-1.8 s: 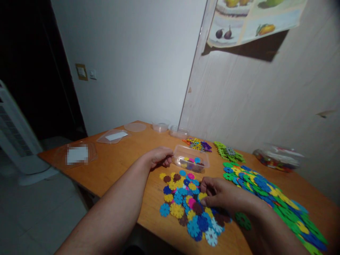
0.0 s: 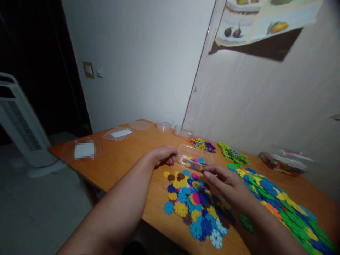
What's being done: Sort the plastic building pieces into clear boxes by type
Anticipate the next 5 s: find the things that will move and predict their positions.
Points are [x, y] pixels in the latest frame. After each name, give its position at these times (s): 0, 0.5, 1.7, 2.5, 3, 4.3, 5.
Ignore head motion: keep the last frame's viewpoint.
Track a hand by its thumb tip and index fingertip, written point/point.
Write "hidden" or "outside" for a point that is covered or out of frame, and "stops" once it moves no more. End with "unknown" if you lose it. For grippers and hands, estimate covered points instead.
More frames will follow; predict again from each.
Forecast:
pile of small multicolored snowflake discs: [194, 205] [188, 200] [188, 185] [186, 184] [188, 187] stops
left hand: [177, 155]/[176, 158] [178, 154]/[177, 155] [177, 150]/[176, 151] stops
right hand: [205, 174]/[202, 173] [196, 246]/[185, 200] [178, 196]/[173, 180] [202, 185]/[206, 176] [201, 169]/[205, 174] [195, 183]/[200, 181] [197, 182]/[203, 179]

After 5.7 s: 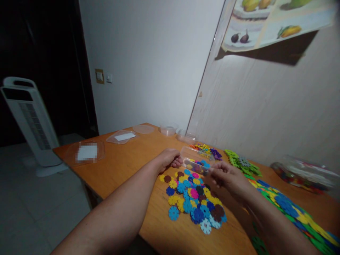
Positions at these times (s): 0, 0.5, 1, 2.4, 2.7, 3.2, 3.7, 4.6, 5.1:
pink snowflake disc: [194, 193] [195, 193] [203, 177] hidden hidden hidden hidden hidden hidden
small snowflake disc: hidden hidden hidden [211, 187] [217, 164] hidden hidden hidden hidden
brown snowflake disc: hidden hidden hidden [221, 213] [221, 213] [220, 212] [212, 189] hidden hidden
light blue snowflake disc: hidden hidden hidden hidden hidden hidden hidden [211, 194] [210, 184]
right hand: [209, 169]/[213, 173] [194, 192]/[200, 195] [202, 181]/[208, 182] [211, 194]/[218, 194] [220, 164]/[222, 168] [226, 217]/[228, 208] [213, 190]/[219, 196] [210, 195]/[215, 195] [211, 179]/[214, 182]

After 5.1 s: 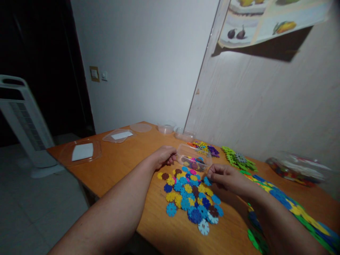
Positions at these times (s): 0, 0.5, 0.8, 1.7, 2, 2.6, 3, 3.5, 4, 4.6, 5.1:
yellow snowflake disc: hidden [209, 190] [208, 181] hidden hidden hidden hidden hidden hidden hidden hidden
yellow snowflake disc: hidden hidden hidden [204, 185] [201, 161] hidden hidden hidden hidden hidden hidden
yellow snowflake disc: hidden hidden hidden hidden hidden [209, 179] [209, 171] hidden hidden hidden hidden
yellow snowflake disc: hidden hidden hidden hidden hidden hidden hidden [205, 182] [208, 185] [207, 161] hidden
right hand: [208, 175]/[211, 178] [208, 194]/[214, 189] [209, 180]/[215, 185] [206, 186]/[213, 185] [212, 168]/[215, 169] [209, 179]/[215, 181] [211, 173]/[212, 176] [209, 185]/[211, 182] [210, 189]/[214, 184] [216, 162]/[218, 161] [223, 206]/[219, 197]

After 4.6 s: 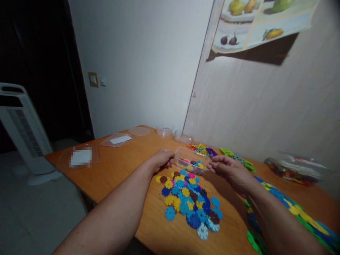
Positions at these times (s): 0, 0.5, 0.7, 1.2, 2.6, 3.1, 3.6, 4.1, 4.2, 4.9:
light blue snowflake disc: hidden [213, 200] [212, 197] [210, 198] [200, 161] hidden hidden hidden hidden hidden
light blue snowflake disc: hidden hidden hidden hidden hidden hidden [196, 182] [198, 170] hidden hidden
right hand: [213, 164]/[215, 163] [223, 208]/[218, 199] [217, 203]/[217, 197] [216, 202]/[215, 195] [211, 167]/[214, 168] [195, 185]/[191, 184] [196, 183]/[202, 189] [199, 174]/[198, 171] [196, 184]/[195, 182] [204, 166]/[203, 165]

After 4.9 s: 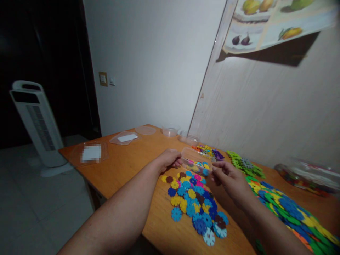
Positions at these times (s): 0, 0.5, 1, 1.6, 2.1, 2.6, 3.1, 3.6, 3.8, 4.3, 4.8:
pink snowflake disc: [198, 178] [199, 180] [201, 180] [205, 170] hidden hidden hidden hidden hidden hidden hidden
yellow snowflake disc: hidden hidden hidden [199, 187] [212, 167] hidden hidden hidden hidden hidden hidden
light blue snowflake disc: hidden hidden hidden hidden hidden [205, 184] [214, 159] hidden hidden hidden hidden
light blue snowflake disc: hidden hidden hidden hidden hidden hidden hidden [202, 187] [206, 169] hidden hidden
dark blue snowflake disc: hidden hidden hidden hidden hidden hidden hidden hidden [205, 194] [205, 192] [205, 187]
right hand: [212, 168]/[209, 167] [200, 181]/[196, 178] [204, 180]/[201, 183] [201, 189]/[200, 188] [212, 168]/[210, 168] [206, 186]/[206, 184] [215, 166]/[214, 162] [200, 189]/[206, 191] [209, 171]/[212, 174] [203, 193]/[209, 192] [205, 180]/[209, 185]

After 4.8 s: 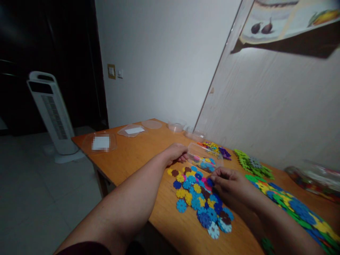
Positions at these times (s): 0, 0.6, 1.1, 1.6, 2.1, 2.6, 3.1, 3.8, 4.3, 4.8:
dark blue snowflake disc: [210, 182] [207, 163] hidden hidden hidden hidden hidden hidden hidden hidden
dark blue snowflake disc: hidden hidden hidden hidden hidden hidden [211, 194] [210, 194] [212, 174] hidden
right hand: [211, 176]/[215, 181] [217, 170]/[221, 175] [207, 186]/[213, 186] [222, 167]/[224, 168] [216, 196]/[219, 191] [215, 206]/[214, 194] [211, 181]/[215, 182] [211, 200]/[216, 195] [211, 170]/[214, 174] [202, 180]/[205, 182]

